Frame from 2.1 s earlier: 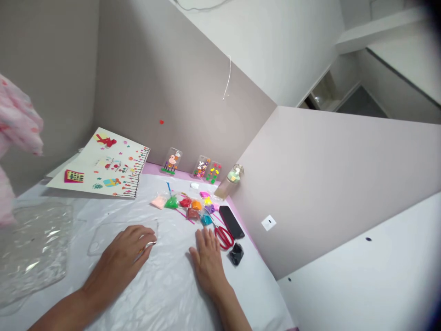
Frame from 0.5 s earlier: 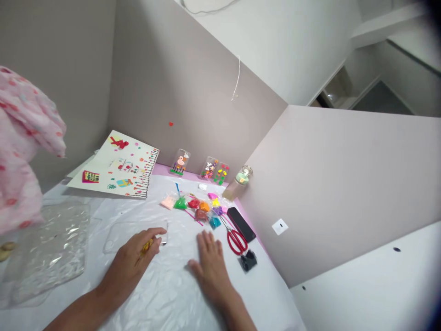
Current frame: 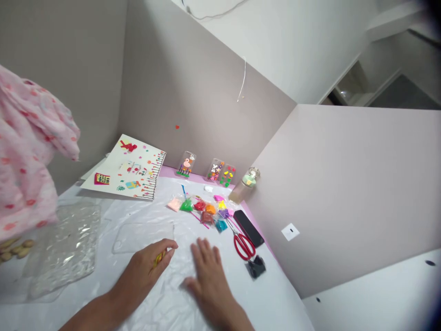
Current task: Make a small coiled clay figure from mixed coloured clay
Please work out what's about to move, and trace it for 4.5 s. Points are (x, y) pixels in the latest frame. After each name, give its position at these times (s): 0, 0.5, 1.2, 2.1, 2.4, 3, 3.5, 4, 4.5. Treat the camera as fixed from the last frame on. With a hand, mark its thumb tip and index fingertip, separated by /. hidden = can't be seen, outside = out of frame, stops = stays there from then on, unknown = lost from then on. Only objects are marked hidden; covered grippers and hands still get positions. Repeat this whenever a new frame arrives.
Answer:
thin marbled yellow-green clay rope: hidden hidden (220, 289) (217, 269) (217, 267) (225, 280) (235, 295) hidden hidden
left hand: (174, 248)/(178, 247) (174, 249)/(177, 249) (174, 250)/(177, 250) (175, 253)/(178, 255) (176, 253)/(178, 256) (175, 253)/(178, 256) (175, 252)/(177, 256) (181, 257)/(179, 256) (267, 308)/(275, 297)
right hand: (185, 278)/(192, 244) (176, 294)/(183, 252) (237, 249)/(232, 230) (201, 294)/(211, 253) (199, 290)/(207, 253) (241, 250)/(238, 230) (205, 254)/(207, 233) (202, 260)/(203, 234) (166, 211)/(165, 202)

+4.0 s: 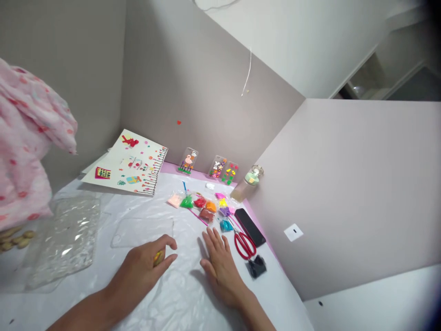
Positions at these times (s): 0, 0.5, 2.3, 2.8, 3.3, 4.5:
thin marbled yellow-green clay rope: hidden hidden (222, 282) (231, 295) (216, 260) (214, 260)
flat lump of mixed yellow, green and red clay: (158, 257) hidden hidden (139, 261) (137, 265) hidden
left hand: (177, 253)/(175, 252) (265, 310)/(273, 299) (159, 303)/(159, 321) (151, 253)/(149, 266) (153, 253)/(149, 269) (164, 256)/(161, 267)
right hand: (200, 257)/(202, 231) (165, 207)/(164, 198) (222, 249)/(226, 223) (204, 255)/(210, 224) (200, 269)/(207, 239) (202, 264)/(209, 236)

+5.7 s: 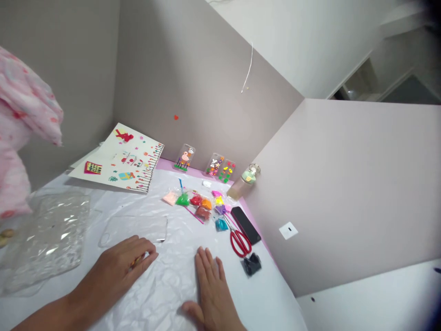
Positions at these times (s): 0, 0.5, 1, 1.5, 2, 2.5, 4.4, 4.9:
thin marbled yellow-green clay rope: (215, 270) (215, 264) (219, 266) (223, 267) (227, 268) hidden hidden hidden
flat lump of mixed yellow, green and red clay: (136, 261) (135, 262) (136, 263) (135, 265) (136, 263) (137, 266) (134, 277) (98, 288)
left hand: (157, 255)/(151, 265) (156, 255)/(151, 264) (155, 254)/(150, 264) (155, 256)/(152, 265) (156, 253)/(149, 266) (156, 257)/(151, 268) (131, 277)/(132, 281) unknown
right hand: (185, 301)/(199, 252) (210, 274)/(214, 246) (199, 231)/(203, 215) (202, 232)/(206, 215) (227, 228)/(229, 214) (191, 264)/(196, 233) (193, 284)/(203, 246) (196, 282)/(207, 246)

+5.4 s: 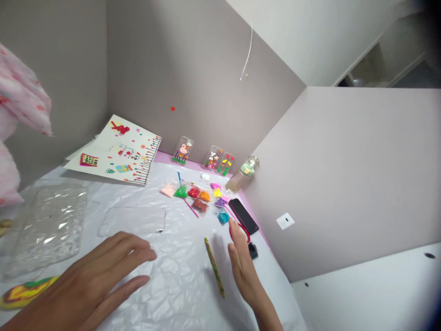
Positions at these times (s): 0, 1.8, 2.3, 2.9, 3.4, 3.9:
thin marbled yellow-green clay rope: (215, 268) (205, 251) (193, 282) (195, 237) (155, 219) (150, 226)
right hand: (226, 243)/(229, 221) (206, 257)/(213, 231) (193, 299)/(205, 260) (200, 248)/(198, 249) (180, 229)/(181, 222) (181, 228)/(180, 225)

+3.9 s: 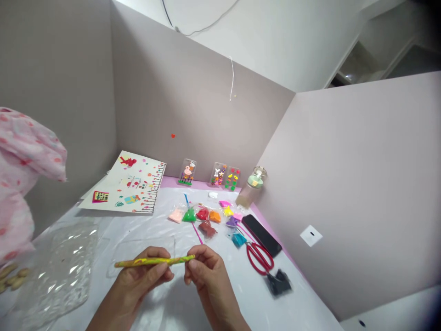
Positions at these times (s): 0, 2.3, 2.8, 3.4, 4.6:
thin marbled yellow-green clay rope: (156, 262) (194, 317) (215, 314) outside outside
left hand: (168, 259)/(166, 257) outside/(192, 323) outside/(239, 285) outside outside
right hand: (188, 262)/(188, 256) outside/(193, 329) outside/(257, 278) outside/(277, 283) (276, 323)/(262, 281)

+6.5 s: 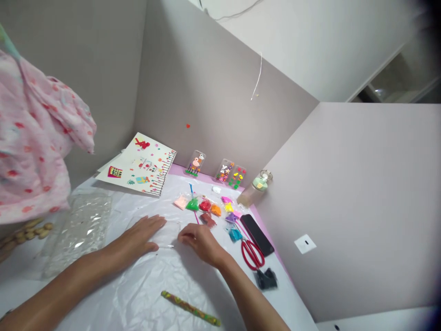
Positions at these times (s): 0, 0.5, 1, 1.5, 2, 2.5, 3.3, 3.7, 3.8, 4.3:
thin marbled yellow-green clay rope: (191, 309) (191, 309) (203, 266) (189, 216) (167, 231) (168, 230) (189, 245) (192, 235) (191, 235) (172, 229)
plain clear phone case: (163, 234) (167, 234) (175, 233) stops

